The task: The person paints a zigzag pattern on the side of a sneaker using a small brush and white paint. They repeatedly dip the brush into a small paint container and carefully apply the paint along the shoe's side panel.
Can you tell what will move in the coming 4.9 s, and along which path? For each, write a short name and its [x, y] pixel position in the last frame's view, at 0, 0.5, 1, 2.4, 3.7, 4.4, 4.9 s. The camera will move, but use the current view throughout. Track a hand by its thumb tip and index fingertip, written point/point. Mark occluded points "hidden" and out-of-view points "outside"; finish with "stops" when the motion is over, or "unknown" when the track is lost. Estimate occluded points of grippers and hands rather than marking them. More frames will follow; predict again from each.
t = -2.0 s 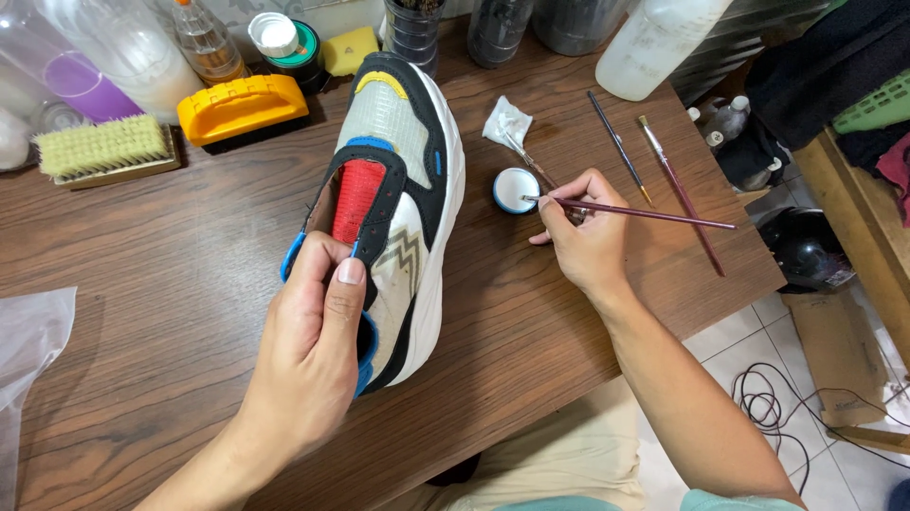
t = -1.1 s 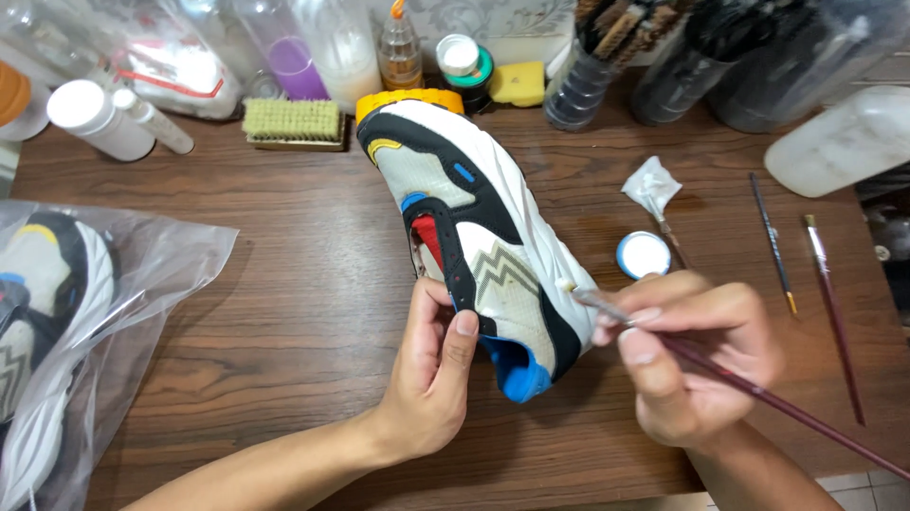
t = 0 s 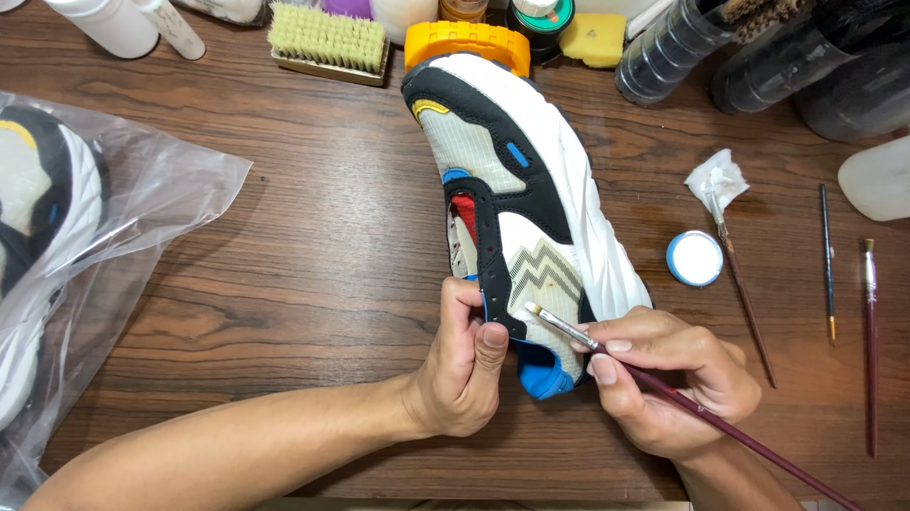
right hand: [600, 363]/[621, 352] [591, 365]/[611, 360] [589, 366]/[614, 354] [590, 367]/[608, 354] [586, 367]/[605, 355] [589, 367]/[607, 355] [586, 369]/[600, 364]

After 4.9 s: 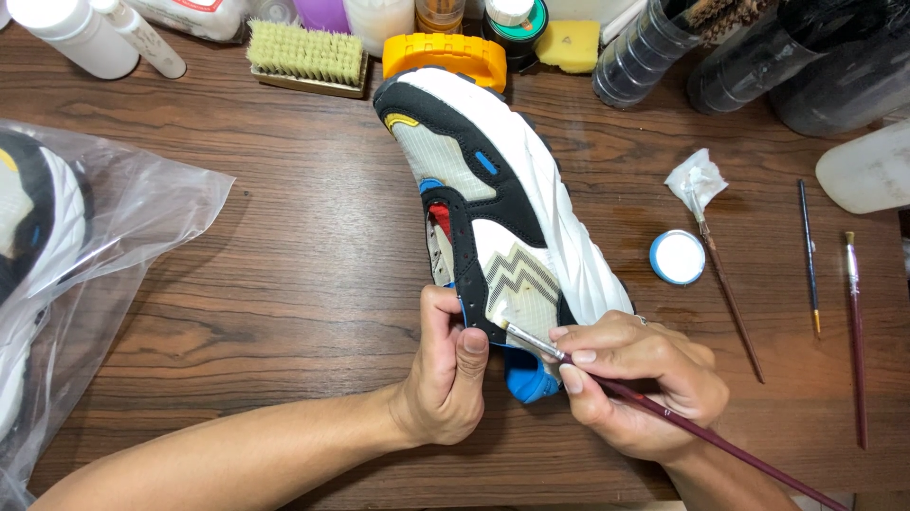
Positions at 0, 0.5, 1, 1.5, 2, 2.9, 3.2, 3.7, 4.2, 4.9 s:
multicolored sneaker with white sole: [495, 229] [494, 228] [502, 231] [491, 231] [493, 234] [479, 238] [490, 242] [490, 234] stops
long maroon paintbrush: [673, 417] [666, 418] [882, 381] [844, 323] [832, 321] [859, 336] [841, 373] [704, 390] [636, 389] [637, 392]
left hand: [473, 332]/[477, 323] [473, 335]/[476, 323] [480, 335]/[484, 299] [474, 339]/[472, 313] [476, 346]/[475, 307] [504, 317]/[494, 259] [523, 324]/[519, 272] [524, 317]/[533, 289] stops
right hand: [567, 368]/[581, 362] [568, 369]/[589, 368] [826, 293]/[847, 293] [740, 269]/[740, 270] [727, 273]/[730, 274] [740, 266]/[742, 266] [760, 301]/[791, 299] [598, 338]/[610, 326] [565, 329]/[582, 326] [559, 327]/[576, 324]

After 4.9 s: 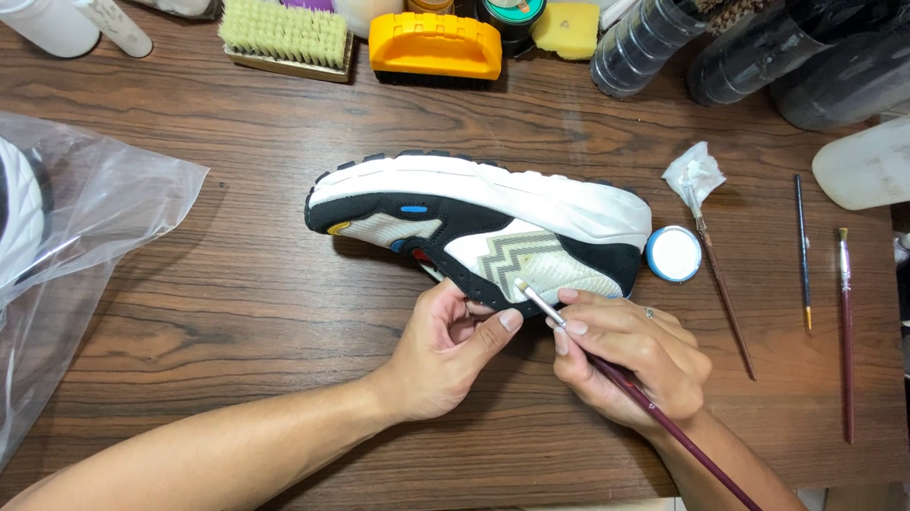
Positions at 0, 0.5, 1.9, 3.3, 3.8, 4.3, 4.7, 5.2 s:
multicolored sneaker with white sole: [482, 229] [483, 230] [478, 227] [477, 229] [486, 237] [467, 242] stops
long maroon paintbrush: [637, 396] [637, 397] [719, 283] [719, 289] [738, 394] [681, 417] [646, 412] [633, 414]
left hand: [518, 318]/[528, 289] [519, 317]/[526, 294] [512, 316]/[523, 292] [511, 319]/[520, 298] [520, 320]/[529, 315] [505, 314]/[466, 361] [519, 319]/[474, 363] [520, 320]/[476, 364]
right hand: [556, 327]/[574, 325] [559, 329]/[583, 334] [576, 289]/[576, 281] [574, 294]/[578, 294] [599, 332]/[616, 323] [591, 357]/[618, 350] [564, 335]/[596, 347] [553, 331]/[578, 343]

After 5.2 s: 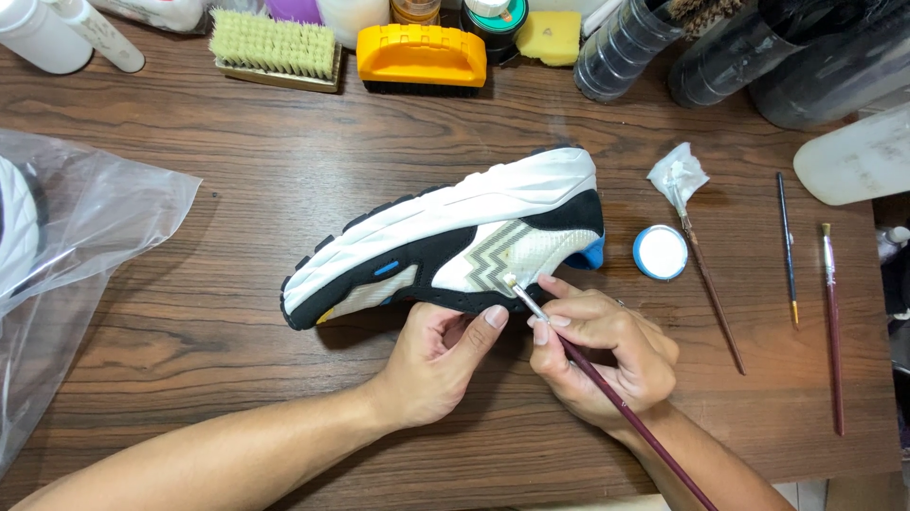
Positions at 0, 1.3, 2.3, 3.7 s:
left hand: [504, 310]/[463, 354] [501, 310]/[485, 349] [501, 310]/[505, 338] [500, 311]/[461, 350]

